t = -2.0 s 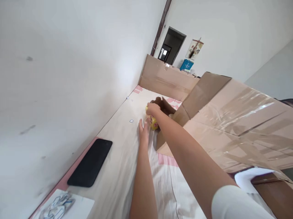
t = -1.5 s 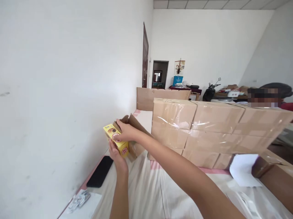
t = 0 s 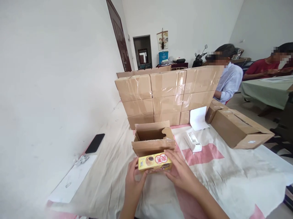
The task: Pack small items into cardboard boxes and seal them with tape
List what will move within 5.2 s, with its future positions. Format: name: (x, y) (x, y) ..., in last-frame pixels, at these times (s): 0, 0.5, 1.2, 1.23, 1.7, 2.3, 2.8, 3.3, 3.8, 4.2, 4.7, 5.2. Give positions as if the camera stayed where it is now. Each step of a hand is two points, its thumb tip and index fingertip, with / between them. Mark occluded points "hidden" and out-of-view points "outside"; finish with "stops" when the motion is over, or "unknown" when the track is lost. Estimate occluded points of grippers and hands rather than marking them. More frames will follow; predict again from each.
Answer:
yellow snack box: (154, 162) (177, 117) (150, 142) (150, 142) (156, 146) (156, 146) hidden hidden hidden hidden hidden hidden
small brown cardboard box: (154, 140) (154, 140) (156, 144) (156, 143) (157, 145) (156, 141) (155, 143) (160, 151) (165, 149) (163, 150) (160, 148) (161, 146)
left hand: (145, 169)/(138, 157) (135, 149)/(133, 139) (134, 155)/(136, 154) (134, 155)/(136, 154) (134, 152)/(135, 148) (137, 152)/(139, 149) (137, 142)/(134, 135) (142, 149)/(147, 143) (161, 157)/(155, 141) (162, 156)/(155, 143) (161, 155)/(156, 143) (161, 152)/(155, 142)
right hand: (167, 169)/(164, 151) (178, 135)/(176, 125) (154, 146)/(158, 141) (153, 146)/(158, 141) (166, 131)/(162, 128) (182, 145)/(169, 133) (173, 137)/(172, 127) (179, 145)/(174, 143) (179, 146)/(175, 143) (180, 145)/(174, 144) (186, 145)/(180, 141) (200, 139)/(200, 144)

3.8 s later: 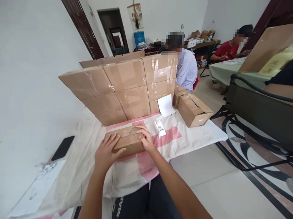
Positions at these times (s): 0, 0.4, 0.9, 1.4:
right hand: (139, 136)/(135, 134) (139, 135)/(135, 135) (144, 134)/(141, 131) (164, 125)/(164, 129)

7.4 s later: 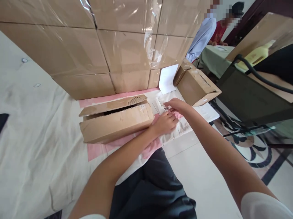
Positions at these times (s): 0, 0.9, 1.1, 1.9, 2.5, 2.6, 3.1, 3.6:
right hand: (163, 106)/(166, 105) (164, 104)/(169, 105) (163, 103)/(167, 102) (165, 105)/(176, 109) (169, 108)/(176, 113) (169, 108)/(176, 114) (168, 109)/(174, 116) (168, 109)/(174, 117)

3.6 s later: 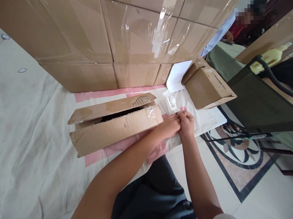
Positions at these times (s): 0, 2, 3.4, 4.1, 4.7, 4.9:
small brown cardboard box: (116, 125) (116, 125) (116, 125) (116, 125) (116, 125) (123, 123)
strip of clear tape: hidden (178, 115) (137, 218) (121, 201) (55, 191) (75, 163)
left hand: (180, 126)/(181, 124) (180, 126)/(181, 124) (135, 216)/(113, 193) (119, 204)/outside (33, 200)/outside (79, 155)/(39, 151)
right hand: (178, 113)/(184, 121) (178, 113)/(184, 122) outside (125, 188)/(125, 190) (151, 149)/(145, 150) (126, 109)/(119, 97)

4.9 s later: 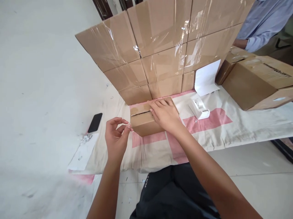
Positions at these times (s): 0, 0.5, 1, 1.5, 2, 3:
strip of clear tape: (130, 128) (134, 114) (134, 115) (134, 114) (134, 116) (133, 121)
left hand: (132, 124)/(122, 120) (137, 116)/(118, 98) (135, 114)/(132, 105) (137, 111)/(135, 107) (138, 112)/(135, 108) (139, 126)/(129, 107)
right hand: (153, 108)/(149, 102) (152, 109)/(151, 107) (153, 109)/(151, 107) (154, 109)/(152, 108) (156, 111)/(152, 108) (155, 114)/(151, 110)

